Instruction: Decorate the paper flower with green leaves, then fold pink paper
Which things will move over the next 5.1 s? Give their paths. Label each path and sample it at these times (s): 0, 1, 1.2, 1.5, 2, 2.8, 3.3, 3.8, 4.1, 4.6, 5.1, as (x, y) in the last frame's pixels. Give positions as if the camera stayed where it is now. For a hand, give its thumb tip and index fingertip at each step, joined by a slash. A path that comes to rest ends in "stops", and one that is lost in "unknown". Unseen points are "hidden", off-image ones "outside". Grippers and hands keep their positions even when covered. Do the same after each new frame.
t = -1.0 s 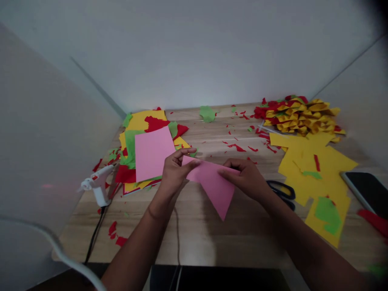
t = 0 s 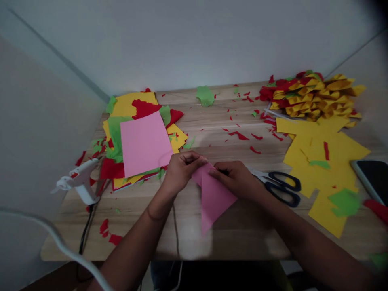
pink paper sheet: (212, 194) (211, 196) (211, 196) (210, 196) (209, 195) (204, 169) (206, 166) (208, 166) (212, 169) (218, 181) (208, 173)
left hand: (208, 160)/(205, 164) (209, 162)/(201, 155) (209, 161)/(201, 152) (209, 162)/(199, 153) (210, 162)/(201, 154) (193, 147)/(188, 153) (189, 144)/(184, 152) (197, 150)/(191, 148) (200, 154)/(193, 147) (200, 161)/(183, 141) (201, 159)/(183, 138)
right hand: (209, 172)/(222, 182) (208, 174)/(220, 183) (208, 173)/(220, 182) (207, 173)/(221, 182) (207, 172)/(219, 183) (214, 162)/(218, 168) (221, 155)/(227, 164) (222, 153)/(225, 160) (222, 154)/(226, 161) (230, 161)/(236, 169) (225, 161)/(230, 169)

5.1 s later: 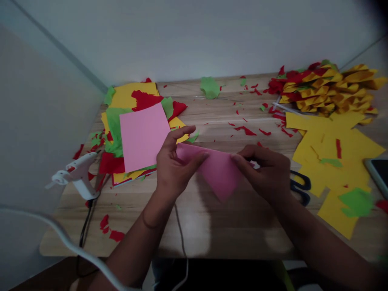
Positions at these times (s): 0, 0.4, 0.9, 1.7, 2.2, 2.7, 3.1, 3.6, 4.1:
pink paper sheet: (215, 170) (220, 186) (207, 176) (205, 166) (203, 165) (211, 161) (215, 165) (224, 160) (222, 214)
left hand: (207, 154)/(188, 131) (216, 161)/(210, 141) (199, 148)/(188, 133) (189, 138)/(179, 131) (188, 137)/(179, 131) (217, 161)/(212, 138) (230, 176)/(225, 148) (211, 163)/(216, 157) (222, 210)/(232, 194)
right hand: (234, 156)/(238, 166) (219, 164)/(220, 168) (217, 162)/(223, 170) (230, 160)/(224, 162) (223, 158)/(225, 164) (228, 151)/(236, 160) (223, 154)/(233, 162) (243, 139)/(249, 150) (246, 204)/(253, 203)

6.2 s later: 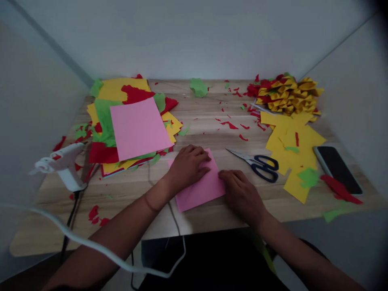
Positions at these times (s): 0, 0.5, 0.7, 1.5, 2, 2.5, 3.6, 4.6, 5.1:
pink paper sheet: (196, 179) (196, 178) (193, 174) (193, 170) stops
left hand: (209, 170)/(209, 161) (210, 174)/(213, 164) (207, 172)/(212, 164) (204, 168)/(206, 162) (207, 170)/(208, 164) (211, 172)/(209, 156) (212, 175)/(207, 148) (211, 174)/(208, 148) (212, 178)/(207, 148)
right hand: (231, 184)/(217, 179) (232, 187)/(230, 184) (217, 165)/(219, 167) (206, 142)/(206, 142) (219, 153)/(212, 149) (215, 154)/(208, 148) (223, 174)/(215, 165) (227, 191)/(216, 182) (225, 176)/(215, 168)

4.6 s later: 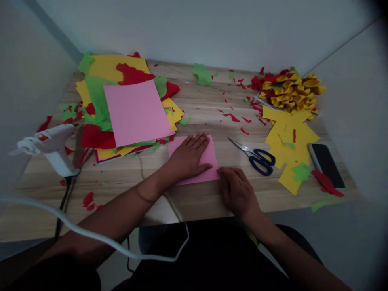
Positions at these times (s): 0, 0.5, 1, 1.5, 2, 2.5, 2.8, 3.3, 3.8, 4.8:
right hand: (227, 181)/(217, 173) (225, 167)/(216, 159) (219, 147)/(210, 137) (226, 176)/(216, 166) (224, 172)/(216, 161) (215, 148)/(208, 137) (217, 147)/(209, 137) (224, 171)/(216, 162) (224, 171)/(215, 160) (229, 180)/(221, 176)

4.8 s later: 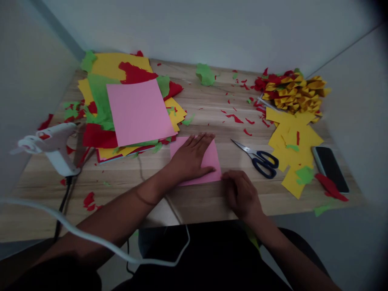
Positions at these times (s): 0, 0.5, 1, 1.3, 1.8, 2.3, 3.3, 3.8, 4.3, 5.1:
pink paper sheet: (195, 161) (195, 161) (195, 160) (195, 160) (199, 160) (213, 177) (181, 187) (178, 182) stops
left hand: (216, 170)/(213, 137) (217, 169)/(214, 137) (215, 169)/(214, 137) (216, 170)/(213, 137) (210, 152)/(206, 127) (223, 147)/(217, 145) (197, 179)/(193, 168) (192, 179)/(193, 164) (193, 179)/(193, 164) (192, 180)/(190, 161)
right hand: (231, 182)/(224, 178) (224, 161)/(214, 150) (223, 155)/(214, 148) (230, 181)/(222, 176) (238, 175)/(239, 170) (240, 153)/(227, 153) (209, 165)/(210, 158) (205, 162)/(208, 152) (206, 163)/(210, 154) (210, 171)/(213, 161)

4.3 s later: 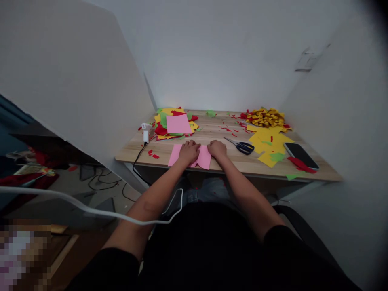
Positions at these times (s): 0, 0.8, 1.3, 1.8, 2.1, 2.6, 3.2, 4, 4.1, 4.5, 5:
pink paper sheet: (189, 156) (189, 156) (191, 151) (191, 151) (187, 151) (187, 151) (187, 151) (196, 158) (192, 151) (191, 141) (204, 156)
narrow pink paper strip: hidden hidden hidden hidden (210, 153) (209, 152) (212, 153) (228, 145) (226, 144) (258, 135) (256, 139)
left hand: (199, 150)/(200, 146) (198, 151)/(198, 145) (197, 148)/(199, 144) (199, 151)/(199, 144) (199, 151)/(199, 144) (199, 151)/(199, 144) (199, 151)/(200, 145) (186, 165)/(190, 160) (184, 156)/(185, 154) (184, 145)/(186, 142) (201, 170)/(203, 158)
right hand: (208, 148)/(211, 145) (210, 152)/(212, 148) (210, 151)/(213, 148) (212, 149)/(214, 153) (214, 152)/(215, 158) (214, 152)/(215, 158) (211, 160)/(211, 155) (233, 139)/(233, 140) (236, 136)/(235, 135) (253, 137)/(257, 134) (222, 171)/(210, 158)

